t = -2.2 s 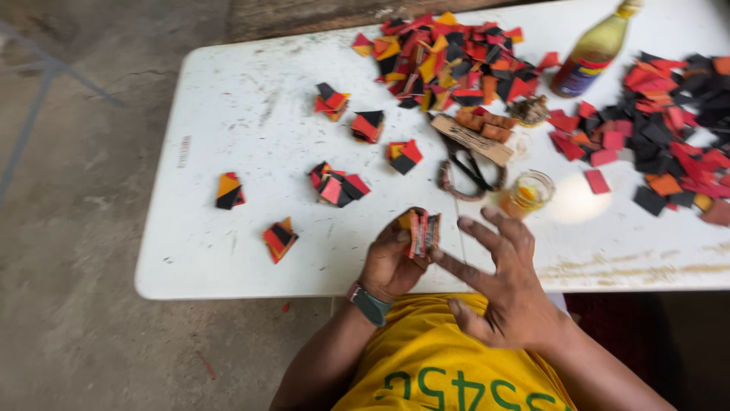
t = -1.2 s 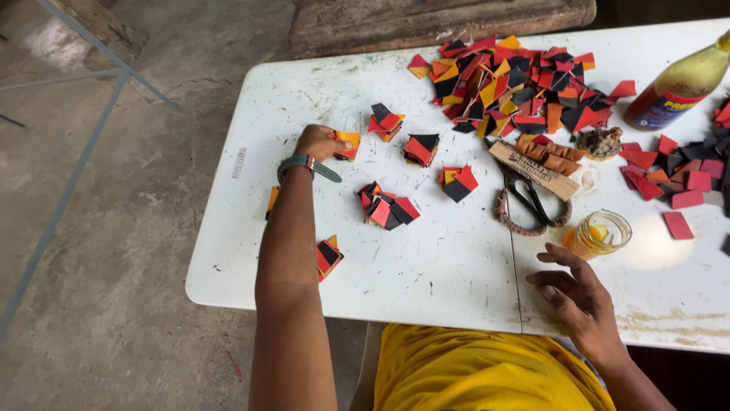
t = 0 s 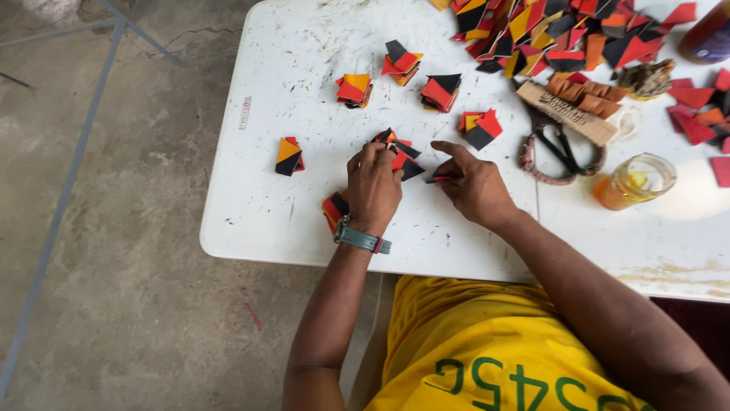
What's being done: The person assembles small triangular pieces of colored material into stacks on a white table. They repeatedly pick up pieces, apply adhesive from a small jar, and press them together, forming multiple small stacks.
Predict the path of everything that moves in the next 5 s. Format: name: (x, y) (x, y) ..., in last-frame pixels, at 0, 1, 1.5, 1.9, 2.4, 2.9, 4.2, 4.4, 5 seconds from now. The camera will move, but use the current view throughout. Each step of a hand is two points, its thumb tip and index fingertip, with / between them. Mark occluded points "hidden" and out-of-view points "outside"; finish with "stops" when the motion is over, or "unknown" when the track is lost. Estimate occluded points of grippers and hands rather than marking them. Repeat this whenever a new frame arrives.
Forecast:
stack of red and black leather pieces: (397, 158) (412, 199) (413, 200) (410, 198) (412, 202) (416, 199) stops
left hand: (402, 176)/(393, 155) (406, 204)/(405, 189) (418, 214)/(406, 190) (421, 204)/(407, 187) (421, 205)/(414, 197) (421, 206)/(414, 195) (423, 206)/(416, 192) (420, 206)/(414, 196) (421, 211)/(415, 199)
right hand: (443, 184)/(437, 143) (433, 207)/(434, 169) (432, 208)/(429, 172) (402, 157)/(404, 103) (409, 154)/(394, 113) (426, 193)/(415, 152) (435, 193)/(426, 150) (438, 194)/(421, 154) (407, 168)/(401, 115)

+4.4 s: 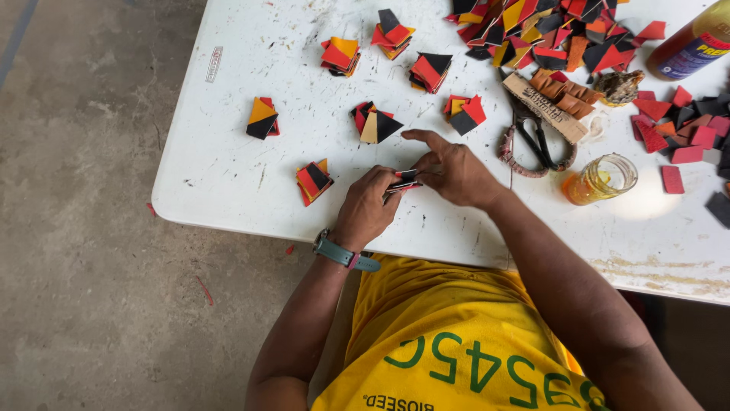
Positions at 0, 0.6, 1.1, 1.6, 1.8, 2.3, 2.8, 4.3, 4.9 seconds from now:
tan and black leather piece: (380, 127) (381, 140) (400, 160) hidden hidden hidden hidden hidden hidden
red and black leather piece: hidden hidden (373, 126) (373, 126) (373, 126) (404, 154) (399, 167) hidden hidden
red and black leather piece: hidden hidden hidden hidden hidden (384, 123) (384, 123) (406, 137) (407, 168)
right hand: (421, 180)/(408, 136) (391, 150)/(390, 94) (418, 165)/(414, 115) (421, 174)/(407, 131) (404, 140)/(398, 91) (420, 163)/(419, 112) (417, 173)/(406, 132) (423, 143)/(429, 94) (420, 169)/(409, 128)

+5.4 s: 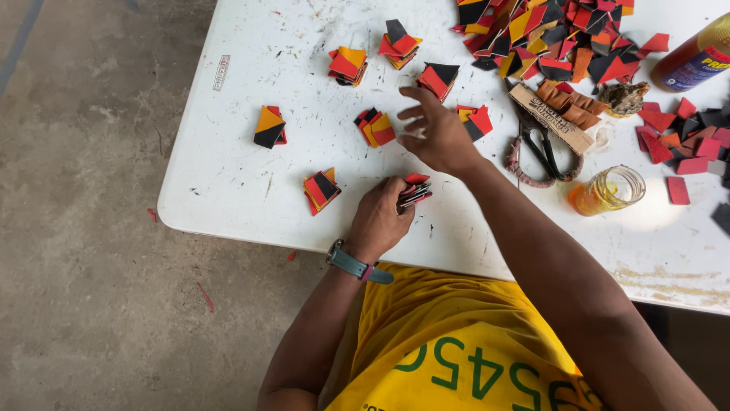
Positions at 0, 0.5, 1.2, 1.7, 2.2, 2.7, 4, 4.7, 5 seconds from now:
red and yellow leather piece: (382, 130) (384, 127) (411, 165) hidden hidden hidden hidden hidden hidden
red and yellow leather piece: hidden hidden (379, 123) (379, 123) (412, 162) hidden hidden hidden hidden
red and black leather piece: hidden hidden hidden hidden hidden hidden (370, 109) (388, 133) (421, 167)
left hand: (412, 201)/(404, 188) (411, 201)/(405, 181) (412, 198)/(401, 177) (413, 198)/(409, 184) (415, 198)/(415, 174) (412, 193)/(406, 179) (415, 194)/(410, 169) (414, 201)/(411, 182) (416, 200)/(410, 180)
right hand: (402, 141)/(403, 90) (387, 139)/(396, 83) (420, 173)/(406, 123) (387, 135)/(383, 78) (422, 165)/(412, 117) (427, 155)/(405, 108) (427, 173)/(409, 123) (399, 133)/(398, 77) (436, 173)/(431, 120)

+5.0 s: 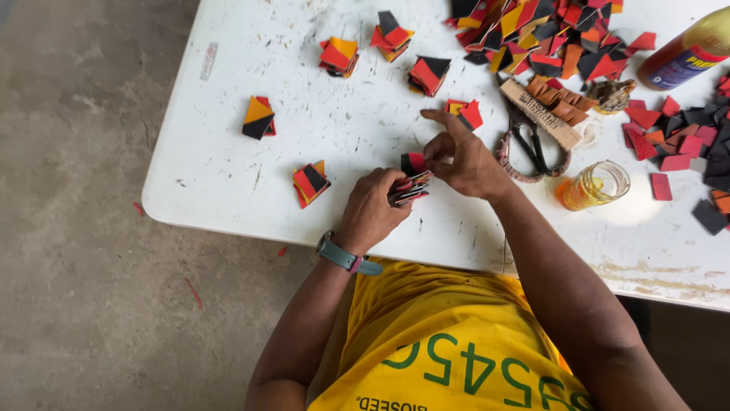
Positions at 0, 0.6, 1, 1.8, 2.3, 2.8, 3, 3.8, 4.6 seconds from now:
stack of red and black leather pieces: (411, 187) (411, 186) (414, 182) (430, 183) (470, 192) (451, 196) (453, 199) (450, 195) (446, 191)
left hand: (409, 197)/(403, 177) (414, 196)/(404, 168) (417, 196)/(410, 162) (443, 197)/(440, 171) (464, 194)/(474, 167) (453, 204)/(450, 185) (452, 210)/(447, 189) (456, 204)/(446, 184) (449, 203)/(445, 182)
right hand: (429, 169)/(424, 116) (439, 185)/(429, 139) (628, 211)/(641, 181) (614, 211)/(631, 189) (535, 255)/(572, 188) (480, 225)/(502, 176) (463, 214)/(480, 168) (459, 207)/(470, 156) (471, 210)/(504, 154)

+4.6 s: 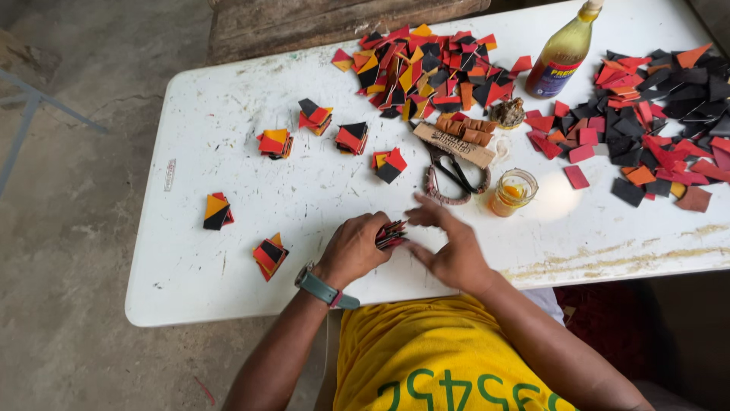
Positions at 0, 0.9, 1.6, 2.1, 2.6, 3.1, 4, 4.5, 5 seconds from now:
left hand: (395, 245)/(387, 227) (373, 227)/(393, 210) (378, 232)/(396, 218) (385, 230)/(403, 218) (388, 239)/(406, 219) (386, 238)/(399, 218) (390, 243)/(402, 222) (382, 248)/(390, 226) (389, 246)/(397, 225)
right hand: (406, 248)/(417, 196) (416, 268)/(442, 211) (415, 257)/(439, 208) (418, 251)/(431, 213) (425, 273)/(469, 217) (421, 283)/(430, 227) (421, 288)/(409, 241) (511, 231)/(518, 202) (528, 224)/(524, 209)

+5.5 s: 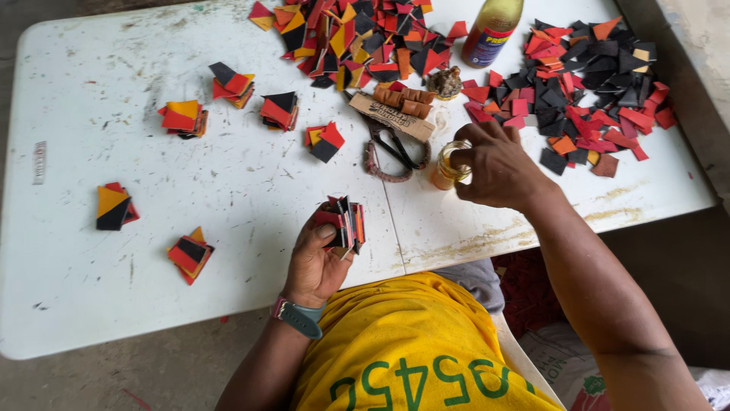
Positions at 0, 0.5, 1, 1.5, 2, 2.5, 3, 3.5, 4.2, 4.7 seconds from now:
stack of red and black leather pieces: (341, 225) (353, 213) (357, 227) (335, 219) (344, 222) (352, 227) (351, 232) (350, 221) (352, 231) (341, 222)
left hand: (331, 228)/(337, 203) (339, 219)/(352, 192) (336, 222)/(352, 197) (317, 224)/(330, 200) (325, 221)/(339, 203) (331, 224)/(353, 202) (333, 232)/(347, 200) (330, 223)/(345, 197) (332, 227)/(351, 201) (319, 222)/(336, 196)
right hand: (461, 190)/(454, 169) (405, 276)/(369, 241) (410, 239)/(382, 196) (465, 189)/(458, 157) (454, 192)/(446, 163) (408, 253)/(378, 205) (412, 244)/(389, 200) (404, 262)/(375, 242) (410, 243)/(382, 227) (410, 257)/(389, 246)

